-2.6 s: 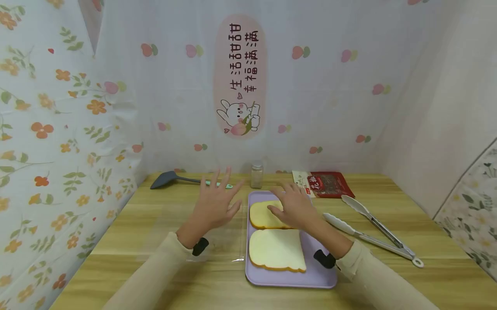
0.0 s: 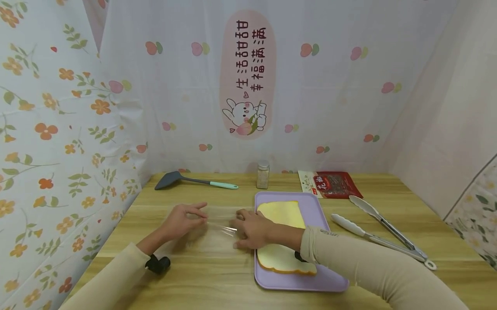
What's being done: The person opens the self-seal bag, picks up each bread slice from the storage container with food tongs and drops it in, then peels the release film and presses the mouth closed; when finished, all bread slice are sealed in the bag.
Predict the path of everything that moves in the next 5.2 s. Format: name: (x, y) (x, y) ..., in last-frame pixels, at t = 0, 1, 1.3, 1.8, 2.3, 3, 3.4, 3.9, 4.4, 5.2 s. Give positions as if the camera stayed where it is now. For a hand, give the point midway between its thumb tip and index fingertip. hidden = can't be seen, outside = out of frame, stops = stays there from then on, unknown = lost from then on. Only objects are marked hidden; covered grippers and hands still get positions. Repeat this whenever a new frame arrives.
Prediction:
right hand: (233, 235) (231, 241) (232, 241) (236, 238) (243, 236) (279, 233) (301, 232) (324, 229) (344, 229) (372, 229)

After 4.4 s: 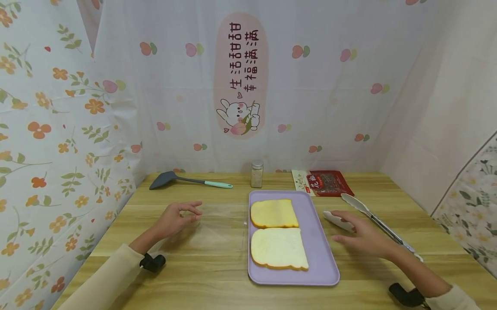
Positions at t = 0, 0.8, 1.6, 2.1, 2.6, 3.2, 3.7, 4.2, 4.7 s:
white-tipped metal food tongs: (371, 226) (371, 226) (373, 228) (370, 229) (366, 235) (355, 248) (351, 249) (348, 248) (338, 250)
right hand: (335, 225) (362, 225) (370, 230) (369, 228) (362, 233) (352, 248) (347, 250) (345, 250) (332, 249)

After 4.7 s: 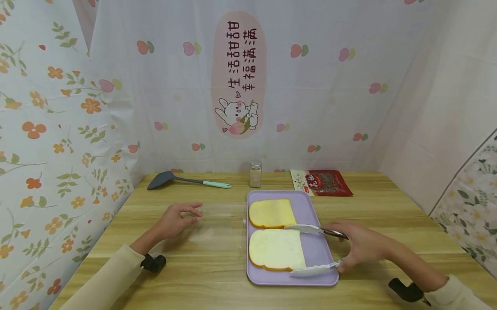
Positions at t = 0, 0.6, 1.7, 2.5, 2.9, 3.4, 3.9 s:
pale white bread slice: (276, 250) (275, 250) (265, 227) (246, 227) (236, 230) (224, 223) (214, 225)
white-tipped metal food tongs: (337, 250) (336, 247) (321, 228) (299, 224) (290, 225) (277, 222) (266, 222)
right hand: (331, 249) (330, 247) (318, 229) (298, 226) (287, 227) (275, 223) (263, 223)

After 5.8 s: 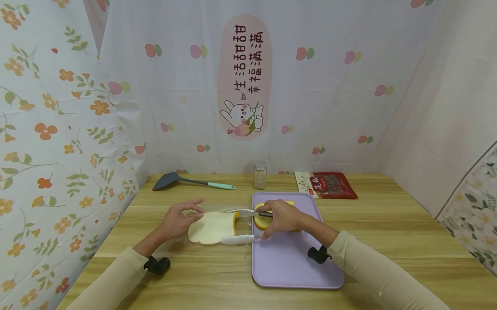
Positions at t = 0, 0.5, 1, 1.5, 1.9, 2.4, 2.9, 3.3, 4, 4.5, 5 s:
yellow bread slice: (270, 216) (270, 216) (270, 216) (270, 216) (270, 216) (270, 216) (270, 216) (270, 216) (270, 216) (270, 216) (280, 216)
white-tipped metal food tongs: (262, 225) (262, 226) (265, 224) (270, 225) (282, 226) (301, 225) (319, 222) (325, 217) (324, 214) (319, 215) (318, 215)
right hand: (260, 226) (261, 226) (263, 225) (269, 226) (278, 226) (299, 226) (318, 221) (324, 217) (323, 214) (317, 213) (316, 213)

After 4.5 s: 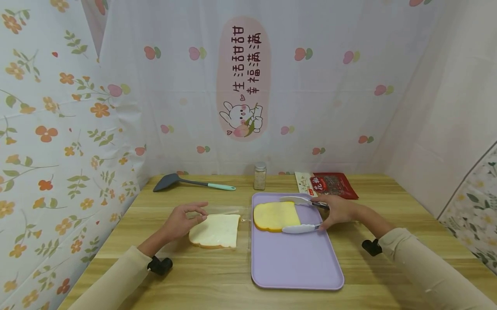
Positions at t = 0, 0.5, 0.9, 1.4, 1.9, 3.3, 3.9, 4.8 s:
yellow bread slice: (276, 216) (276, 216) (277, 220) (274, 218) (260, 228) (246, 230) (227, 228) (214, 229)
white-tipped metal food tongs: (319, 215) (318, 215) (320, 216) (319, 219) (306, 226) (293, 225) (274, 228) (259, 228)
right hand: (317, 214) (316, 214) (317, 215) (316, 219) (304, 227) (291, 228) (272, 229) (257, 229)

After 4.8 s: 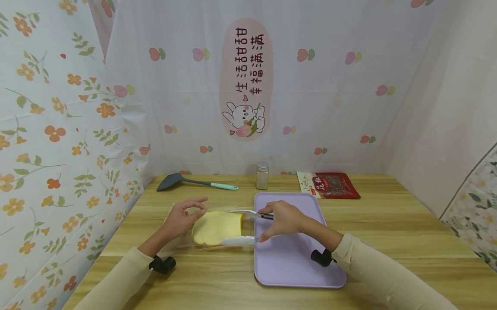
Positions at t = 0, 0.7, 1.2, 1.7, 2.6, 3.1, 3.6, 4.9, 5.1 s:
white-tipped metal food tongs: (262, 227) (261, 226) (261, 225) (260, 225) (268, 234) (278, 240) (309, 234) (367, 223) (371, 224)
left hand: (208, 212) (208, 214) (209, 214) (210, 214) (209, 214) (208, 215) (209, 217) (214, 223) (215, 223)
right hand: (260, 228) (260, 225) (260, 224) (259, 224) (264, 236) (275, 242) (308, 236) (368, 221) (372, 220)

